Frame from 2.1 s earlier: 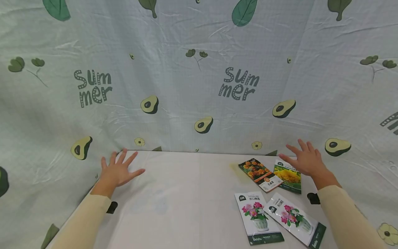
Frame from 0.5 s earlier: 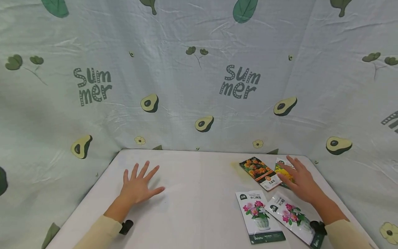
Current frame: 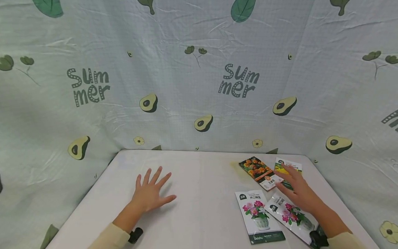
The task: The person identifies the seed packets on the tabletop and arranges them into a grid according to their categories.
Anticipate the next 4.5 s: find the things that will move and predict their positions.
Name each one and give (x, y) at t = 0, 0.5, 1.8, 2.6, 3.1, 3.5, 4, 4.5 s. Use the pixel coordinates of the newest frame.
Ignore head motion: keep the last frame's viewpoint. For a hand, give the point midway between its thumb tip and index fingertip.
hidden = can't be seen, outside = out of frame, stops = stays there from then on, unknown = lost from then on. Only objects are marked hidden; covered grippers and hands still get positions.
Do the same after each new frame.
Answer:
left hand: (170, 184) (183, 189) (221, 205) (245, 214) (255, 218) (261, 218) (265, 219) (268, 216)
right hand: (272, 179) (273, 186) (275, 206) (276, 212) (276, 214) stops

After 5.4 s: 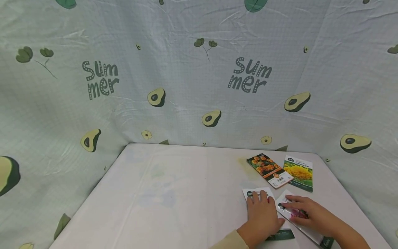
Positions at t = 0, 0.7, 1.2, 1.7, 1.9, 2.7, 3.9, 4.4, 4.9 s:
white seed packet with pink flowers: (267, 214) (266, 214) (265, 213) (265, 214) (264, 213) (263, 214) (259, 214) (256, 214) (252, 214)
left hand: (275, 211) (273, 209) (273, 209) (273, 209) (273, 210) (272, 209) (268, 210) (267, 211) (263, 211)

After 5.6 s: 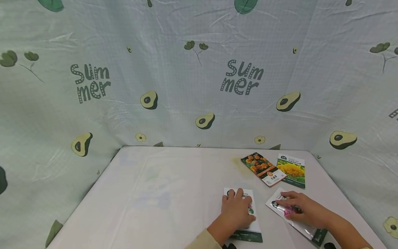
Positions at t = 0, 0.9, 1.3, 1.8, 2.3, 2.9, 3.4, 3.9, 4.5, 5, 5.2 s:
white seed packet with pink flowers: (241, 214) (235, 214) (231, 214) (227, 214) (223, 214) (218, 214) (213, 213) (206, 214) (201, 213) (199, 213) (198, 213)
left hand: (252, 212) (247, 212) (242, 211) (238, 211) (234, 211) (228, 211) (223, 209) (217, 210) (212, 209) (209, 209) (208, 209)

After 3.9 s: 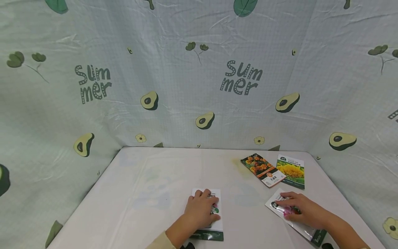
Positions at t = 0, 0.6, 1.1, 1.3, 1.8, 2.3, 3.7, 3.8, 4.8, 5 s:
white seed packet with pink flowers: (206, 214) (201, 213) (198, 213) (197, 213) (195, 213) stops
left hand: (217, 209) (211, 209) (208, 209) (208, 209) (206, 209) stops

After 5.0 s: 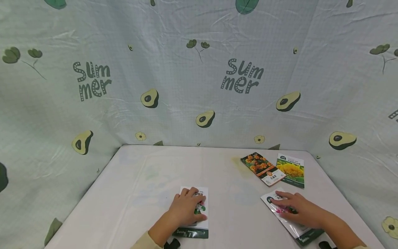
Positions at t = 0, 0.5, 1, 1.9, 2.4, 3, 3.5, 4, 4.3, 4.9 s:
white seed packet with pink flowers: (291, 215) (289, 216) (287, 216) (284, 217) (282, 216) (280, 216) (279, 216) (279, 215) (277, 215) (275, 216)
right hand: (270, 209) (269, 209) (267, 209) (263, 209) (262, 209) (262, 209) (260, 210) (258, 210) stops

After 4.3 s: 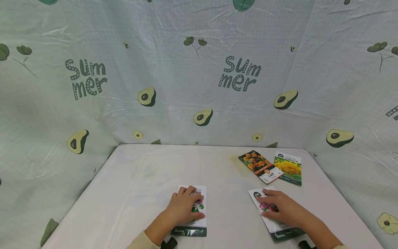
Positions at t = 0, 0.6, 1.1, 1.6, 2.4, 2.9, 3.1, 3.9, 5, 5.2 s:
white seed packet with pink flowers: (275, 213) (273, 214) (271, 214) (267, 213) (261, 212) (257, 210) (256, 210) (249, 209) (242, 210) (240, 210)
right hand: (255, 208) (255, 207) (253, 207) (249, 205) (243, 203) (240, 203) (238, 202) (232, 202) (225, 202) (223, 202)

